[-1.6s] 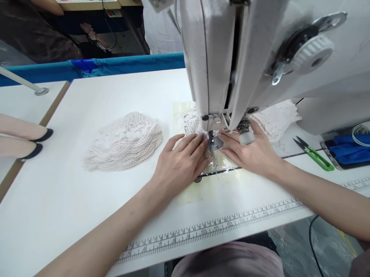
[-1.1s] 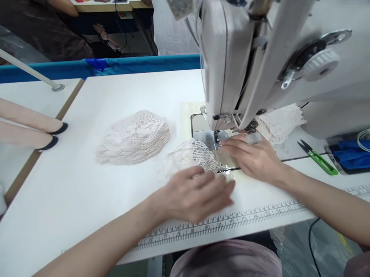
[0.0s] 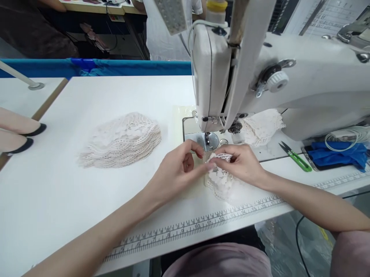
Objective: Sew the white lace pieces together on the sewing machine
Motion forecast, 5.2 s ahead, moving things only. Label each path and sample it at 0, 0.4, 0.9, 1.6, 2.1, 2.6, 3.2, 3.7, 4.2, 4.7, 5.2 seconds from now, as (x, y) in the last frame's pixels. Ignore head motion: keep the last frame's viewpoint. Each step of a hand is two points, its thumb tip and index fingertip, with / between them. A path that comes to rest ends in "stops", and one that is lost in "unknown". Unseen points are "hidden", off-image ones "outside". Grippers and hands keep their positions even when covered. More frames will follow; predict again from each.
white lace piece: (221, 174) (220, 174) (221, 178) (221, 182) (221, 182) (223, 175) (221, 167) (219, 162) (218, 157) (214, 149) (216, 142)
left hand: (213, 165)/(205, 160) (206, 164)/(203, 161) (202, 162)/(205, 167) (204, 164)/(206, 169) (209, 169)/(212, 173) (207, 161)/(211, 158) (207, 165)/(212, 155) (208, 162)/(212, 150) (209, 163)/(214, 150) (208, 159)/(212, 149) (208, 145)/(209, 147)
right hand: (211, 160)/(209, 159) (213, 162)/(212, 158) (218, 163)/(213, 158) (220, 165)/(210, 161) (221, 173)/(218, 175) (214, 151)/(213, 154) (214, 153)/(214, 146) (217, 149)/(215, 145) (219, 146)/(216, 146) (218, 156)/(214, 149) (222, 145)/(216, 145)

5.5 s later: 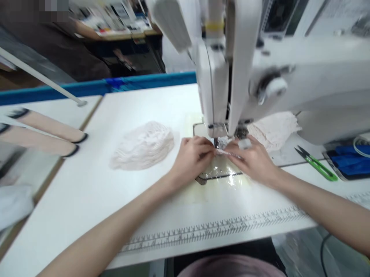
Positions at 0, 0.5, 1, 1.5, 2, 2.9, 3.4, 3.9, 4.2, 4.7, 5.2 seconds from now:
white lace piece: (223, 148) (222, 154) (224, 151) (224, 151) (223, 148) (222, 146) (222, 145) (222, 145) (222, 145) (228, 153) (227, 162)
left hand: (215, 151)/(219, 156) (216, 164)/(220, 160) (217, 172)/(220, 164) (218, 170)/(221, 162) (217, 166)/(219, 158) (215, 162)/(219, 154) (214, 159)/(218, 152) (214, 159)/(219, 151) (215, 159)/(218, 151) (219, 166)/(224, 154) (219, 174)/(222, 162)
right hand: (228, 155)/(222, 153) (228, 159)/(220, 162) (228, 161)/(220, 160) (229, 161)/(221, 162) (225, 157)/(221, 155) stops

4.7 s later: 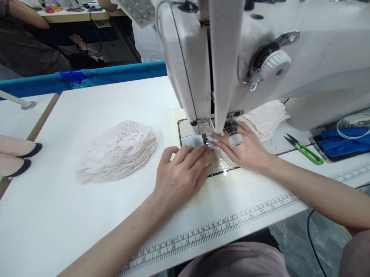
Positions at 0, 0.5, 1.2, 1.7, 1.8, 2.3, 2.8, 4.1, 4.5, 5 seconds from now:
white lace piece: (219, 149) (218, 159) (194, 150) (190, 151) (190, 151) (189, 150) (186, 153) (191, 150) (190, 150) (189, 146)
left hand: (211, 165)/(214, 151) (211, 173)/(213, 160) (205, 167)/(210, 155) (209, 169)/(209, 151) (209, 169)/(209, 152) (210, 176)/(210, 159) (202, 172)/(205, 167) (206, 170)/(213, 160) (205, 169)/(212, 159) (205, 165)/(211, 155)
right hand: (219, 143)/(215, 142) (232, 138)/(222, 141) (225, 153)/(212, 154) (224, 154)/(212, 157) (224, 154)/(212, 157) (224, 154)/(212, 155) (216, 155)/(210, 158) (218, 159)/(214, 162) (218, 159)/(214, 161) (217, 156)/(212, 156)

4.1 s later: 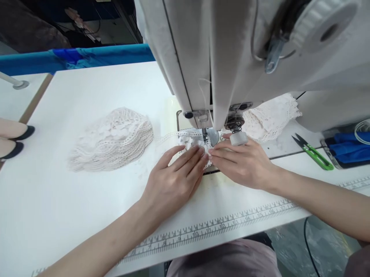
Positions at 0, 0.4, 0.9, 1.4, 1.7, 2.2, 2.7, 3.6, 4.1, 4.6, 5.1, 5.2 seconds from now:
white lace piece: (188, 145) (187, 144) (186, 141) (185, 139) (187, 139) (187, 138) (185, 134) (181, 126) (182, 183) (176, 192) (178, 186) (179, 186)
left hand: (203, 167)/(212, 157) (202, 166)/(210, 156) (203, 161)/(210, 151) (201, 159)/(210, 148) (203, 166)/(213, 155) (203, 167)/(212, 156) (203, 163)/(210, 152) (199, 150)/(202, 136) (174, 150)/(171, 164) (177, 154)/(176, 164) (180, 152)/(178, 163) (181, 152)/(179, 162)
right hand: (217, 156)/(213, 159) (217, 156)/(212, 158) (216, 153)/(211, 153) (214, 154)/(211, 150) (216, 154)/(210, 149) (214, 155)/(210, 149) (214, 154)/(209, 146) (217, 149)/(212, 144) (216, 159)/(203, 153) (209, 187)/(207, 165) (210, 176)/(213, 168) (211, 172)/(213, 168)

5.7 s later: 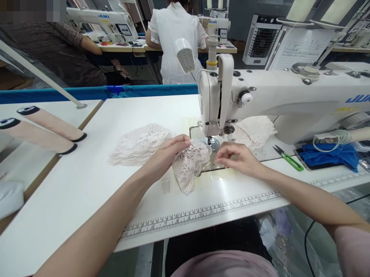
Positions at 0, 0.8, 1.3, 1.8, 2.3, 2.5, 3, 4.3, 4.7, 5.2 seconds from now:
white lace piece: (190, 164) (194, 168) (188, 161) (174, 184) (125, 178) (131, 138) (148, 139) hidden hidden hidden
white lace piece: hidden hidden hidden hidden hidden hidden hidden (227, 178) (204, 192) (202, 180)
left hand: (194, 142)/(191, 149) (200, 146)/(198, 153) (191, 138)/(187, 145) (179, 154)/(180, 167) (105, 162)/(112, 169) (116, 123)/(121, 133) (128, 129)/(133, 124) (215, 167)/(217, 175) (219, 164)/(205, 179) (213, 162)/(207, 163)
right hand: (215, 163)/(217, 162) (215, 162)/(217, 161) (223, 187)/(228, 193) (181, 164)/(186, 163) (132, 151)/(145, 153) (147, 129)/(156, 133) (165, 129)/(164, 129) (237, 173)/(238, 177) (220, 188)/(217, 165) (213, 165)/(214, 161)

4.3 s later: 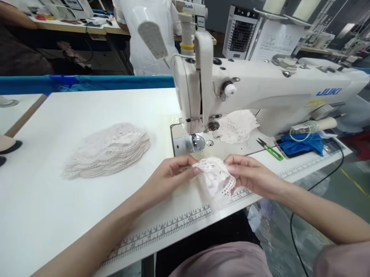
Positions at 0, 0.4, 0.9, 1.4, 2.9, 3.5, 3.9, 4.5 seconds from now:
white lace piece: (215, 178) (191, 197) (188, 184) (195, 179) (196, 192) (202, 175) (200, 169) (201, 165)
left hand: (202, 169)/(204, 176) (206, 165)/(191, 182) (198, 162)/(192, 165) (190, 162)/(191, 163) (196, 171)/(199, 175) (195, 168)/(200, 162) (196, 164)/(201, 155) (197, 162)/(200, 152)
right hand: (225, 173)/(226, 176) (208, 190)/(203, 165) (199, 166)/(200, 161) (202, 160)/(199, 156) (204, 171)/(205, 173) (199, 148)/(198, 151) (201, 154)/(199, 148) (202, 150)/(202, 147)

